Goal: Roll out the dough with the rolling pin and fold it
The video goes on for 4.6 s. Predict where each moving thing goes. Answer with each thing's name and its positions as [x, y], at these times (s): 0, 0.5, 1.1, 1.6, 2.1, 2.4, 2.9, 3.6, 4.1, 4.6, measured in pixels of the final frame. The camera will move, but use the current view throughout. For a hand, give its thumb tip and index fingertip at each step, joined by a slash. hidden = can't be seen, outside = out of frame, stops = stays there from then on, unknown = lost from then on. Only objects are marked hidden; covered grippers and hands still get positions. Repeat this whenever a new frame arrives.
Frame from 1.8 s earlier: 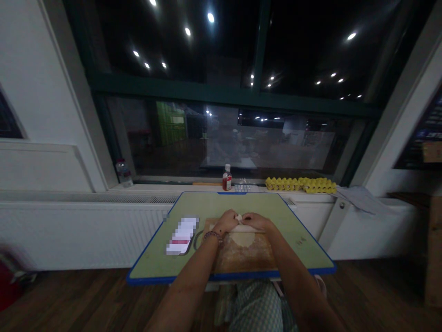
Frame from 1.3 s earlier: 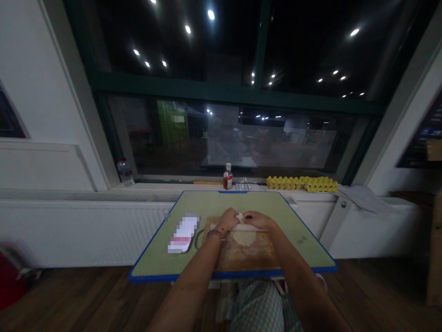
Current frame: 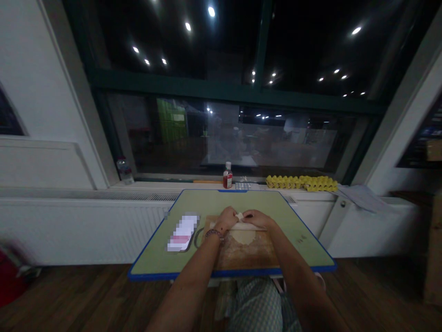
left hand: [241, 214]/[239, 211] [235, 219]/[237, 220] [241, 217]/[240, 221] [241, 216]/[239, 220] [239, 213]/[233, 220] [240, 215]/[233, 221] [241, 214]/[233, 220] [241, 218]/[235, 222] [238, 213]/[237, 216] [238, 204]/[235, 209]
right hand: [242, 221]/[241, 223] [244, 222]/[243, 224] [244, 221]/[240, 219] [245, 219]/[241, 219] [243, 220]/[243, 222] [242, 221]/[241, 221] [242, 221]/[240, 220] [245, 214]/[240, 210] unknown

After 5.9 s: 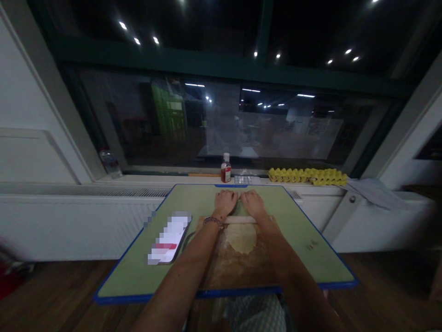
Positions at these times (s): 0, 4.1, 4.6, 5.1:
wooden rolling pin: [239, 219] [243, 229] [244, 230] [246, 233]
left hand: [236, 193]/[234, 198] [242, 223]/[244, 217] [241, 226]/[245, 218] [243, 228]/[248, 216]
right hand: [242, 194]/[243, 199] [249, 226]/[245, 220] unknown

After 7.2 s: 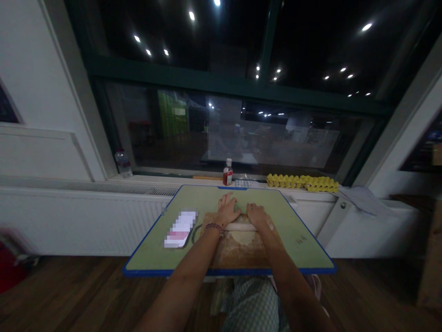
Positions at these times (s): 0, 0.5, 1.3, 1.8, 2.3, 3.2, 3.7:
right hand: [244, 217]/[247, 210] [244, 218]/[247, 210] [245, 218]/[248, 211] [246, 215]/[247, 214] [244, 219]/[245, 218] [243, 213]/[246, 210] [244, 212]/[247, 211]

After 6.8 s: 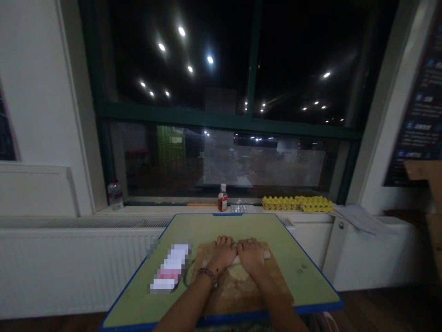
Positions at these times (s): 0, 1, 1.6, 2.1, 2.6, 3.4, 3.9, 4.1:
wooden rolling pin: [237, 258] [238, 255] [238, 255] [239, 256] [241, 264] [240, 265] [242, 264] [243, 265]
left hand: [234, 246]/[233, 243] [234, 242]/[233, 233] [235, 241]/[232, 237] [236, 243]/[233, 242] [239, 252]/[240, 247] [241, 255]/[243, 246] [232, 250]/[233, 234] [225, 247]/[224, 237]
right hand: [241, 247]/[240, 247] [239, 241]/[239, 241] [240, 241]/[241, 243] [242, 245]/[242, 245] [245, 254]/[242, 248] [246, 255]/[241, 251] unknown

